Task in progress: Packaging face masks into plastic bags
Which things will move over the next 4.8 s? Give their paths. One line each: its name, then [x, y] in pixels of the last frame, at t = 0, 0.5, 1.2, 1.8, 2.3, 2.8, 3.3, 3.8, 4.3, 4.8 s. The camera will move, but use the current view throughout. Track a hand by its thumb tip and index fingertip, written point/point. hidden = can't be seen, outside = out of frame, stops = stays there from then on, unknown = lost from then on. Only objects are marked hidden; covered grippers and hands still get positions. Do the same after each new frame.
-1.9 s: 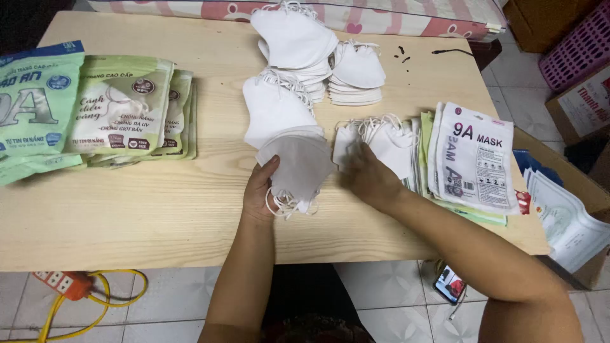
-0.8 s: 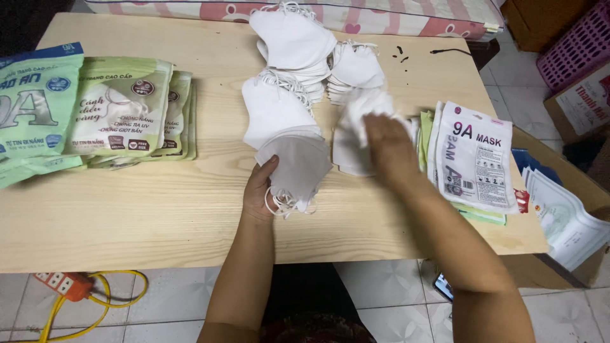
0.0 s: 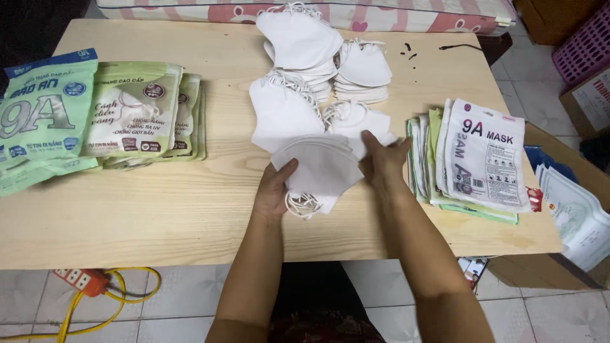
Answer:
stack of white face masks: [316, 171] [303, 169] [300, 171] [299, 170] [321, 192] [327, 199] [327, 198] [316, 197] [325, 200] [326, 200]
pile of white face masks: [360, 128] [378, 139] [365, 178] [365, 178] [371, 162] stops
left hand: [298, 161]/[297, 148] [288, 157]/[289, 144] [284, 160]/[284, 148] [284, 160]/[283, 148] [303, 180]/[303, 171] [315, 184]/[313, 175] [315, 184]/[314, 176] [315, 183]/[314, 177] [320, 187]/[319, 178] [315, 187]/[313, 174]
right hand: [355, 130]/[409, 138] [389, 129]/[399, 100] [363, 142]/[370, 133] [348, 196]/[350, 154] [356, 144]/[371, 132] [369, 158]/[368, 130] [380, 153]/[379, 140] [369, 183]/[375, 172] [332, 191]/[337, 183] [370, 160]/[366, 122]

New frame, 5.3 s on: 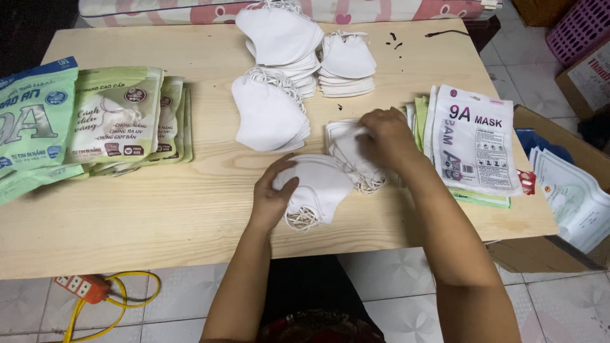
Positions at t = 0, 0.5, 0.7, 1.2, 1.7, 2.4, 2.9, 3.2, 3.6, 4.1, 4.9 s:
stack of white face masks: [314, 189] [308, 189] [317, 194] [320, 187] [317, 186] [313, 194] [318, 195] [323, 194] [331, 190] [329, 192] [284, 142]
left hand: [298, 179]/[295, 162] [294, 177]/[304, 174] [293, 175]/[300, 172] [296, 173]/[298, 168] [290, 171]/[291, 165] [290, 176]/[297, 168] [300, 180]/[308, 171] [308, 184]/[314, 177] [314, 162]/[324, 155] [325, 170]/[335, 161] [251, 126]/[253, 111]
right hand: [363, 138]/[360, 129] [335, 184]/[335, 173] [319, 183]/[319, 175] [364, 149]/[354, 126] [368, 141]/[365, 132] [384, 179]/[382, 164] [346, 179]/[343, 168] [351, 179]/[350, 169] [358, 172]/[358, 163] [348, 167]/[349, 161] [358, 178]/[347, 157]

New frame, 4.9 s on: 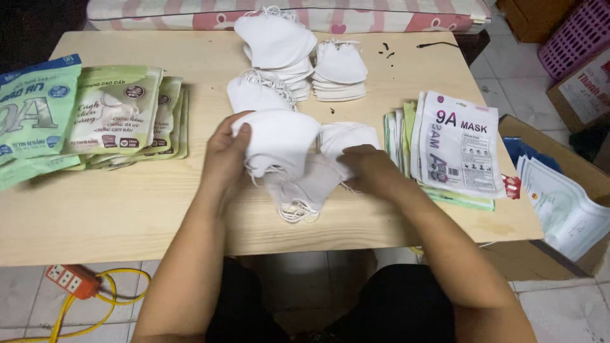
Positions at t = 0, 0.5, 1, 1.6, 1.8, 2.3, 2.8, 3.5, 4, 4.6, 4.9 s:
stack of white face masks: [276, 143] [265, 149] [270, 132] [295, 170] [297, 181] [290, 180] [302, 190] [294, 183] [289, 179] [289, 184] [298, 192]
pile of white face masks: [347, 144] [355, 122] stops
small stack of white face masks: [307, 191] [307, 191] [296, 190] [337, 152] [337, 150] [291, 63] stops
left hand: [245, 125]/[247, 112] [229, 138]/[231, 126] [233, 121]/[239, 111] [275, 153]/[281, 147] [278, 163]/[285, 161] [277, 167]/[287, 164] [286, 172]/[295, 170] [275, 172]/[283, 166] [270, 169]/[278, 164] [272, 175]/[281, 168] [281, 181]/[291, 170]
right hand: [350, 181]/[339, 160] [348, 144]/[338, 133] [295, 190]/[307, 155] [353, 168]/[355, 143] [360, 163]/[360, 148] [355, 158]/[355, 147] [318, 179]/[318, 174] [355, 166]/[357, 153] [350, 167]/[348, 151] [339, 180]/[338, 170] [307, 181]/[307, 173]

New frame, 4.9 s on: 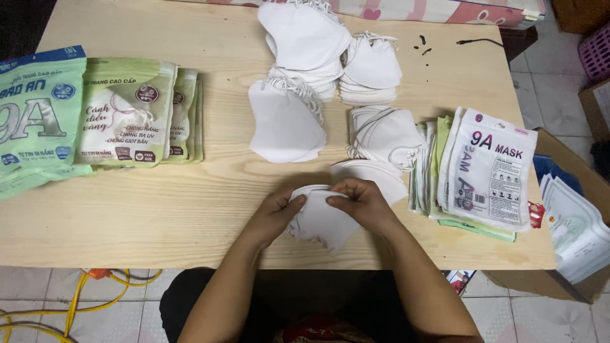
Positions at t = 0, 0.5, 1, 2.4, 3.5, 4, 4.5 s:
left hand: [303, 203]/[314, 190] [306, 201]/[313, 190] [298, 197]/[304, 185] [303, 196]/[311, 194] [308, 206]/[312, 195] [298, 197]/[302, 182] [298, 196]/[301, 184]
right hand: [329, 202]/[330, 194] [338, 191]/[340, 180] [371, 186]/[371, 175] [327, 200]/[328, 187] [327, 197]/[328, 189] [364, 185]/[367, 176] [366, 185]/[364, 175]

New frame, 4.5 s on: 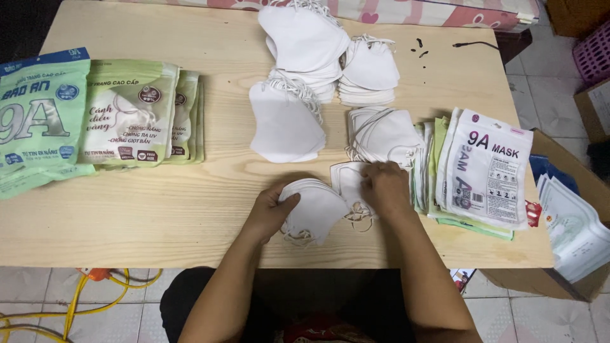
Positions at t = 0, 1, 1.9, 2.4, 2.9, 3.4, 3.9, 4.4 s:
right hand: [366, 184]/[364, 175] [333, 191]/[334, 186] [364, 181]/[365, 158] [365, 180]/[365, 159] [392, 171]/[397, 161] [343, 199]/[342, 187] [334, 194]/[336, 186] [336, 192]/[337, 185]

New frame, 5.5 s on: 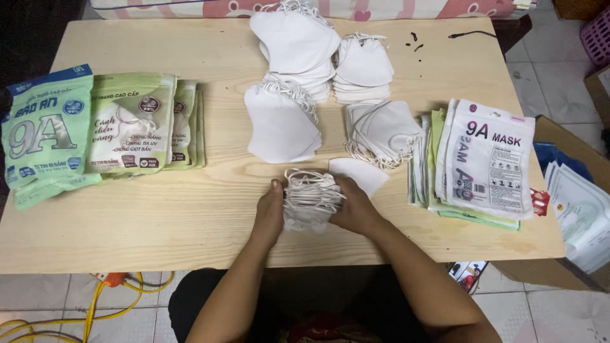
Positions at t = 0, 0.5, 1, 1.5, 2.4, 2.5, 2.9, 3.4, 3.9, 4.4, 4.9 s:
stack of white face masks: [310, 200] [308, 203] [314, 210] [312, 201] [293, 217] [293, 225] [296, 225] [302, 225] stops
left hand: [276, 178]/[292, 182] [271, 187]/[289, 188] [261, 181]/[284, 173] [303, 206]/[301, 186] [269, 175]/[285, 185] [270, 179]/[296, 194] [272, 177]/[291, 202] [282, 178]/[306, 195] [281, 177]/[302, 194] [281, 172]/[308, 190] [283, 176]/[307, 194]
right hand: [326, 216]/[325, 180] [322, 209]/[326, 186] [319, 201]/[316, 189] [366, 179]/[348, 166] [294, 254]/[301, 219] [308, 236]/[306, 213] [313, 224]/[309, 204] [311, 235]/[306, 213] [315, 220]/[303, 206] [323, 214]/[311, 189] [310, 225]/[303, 200]

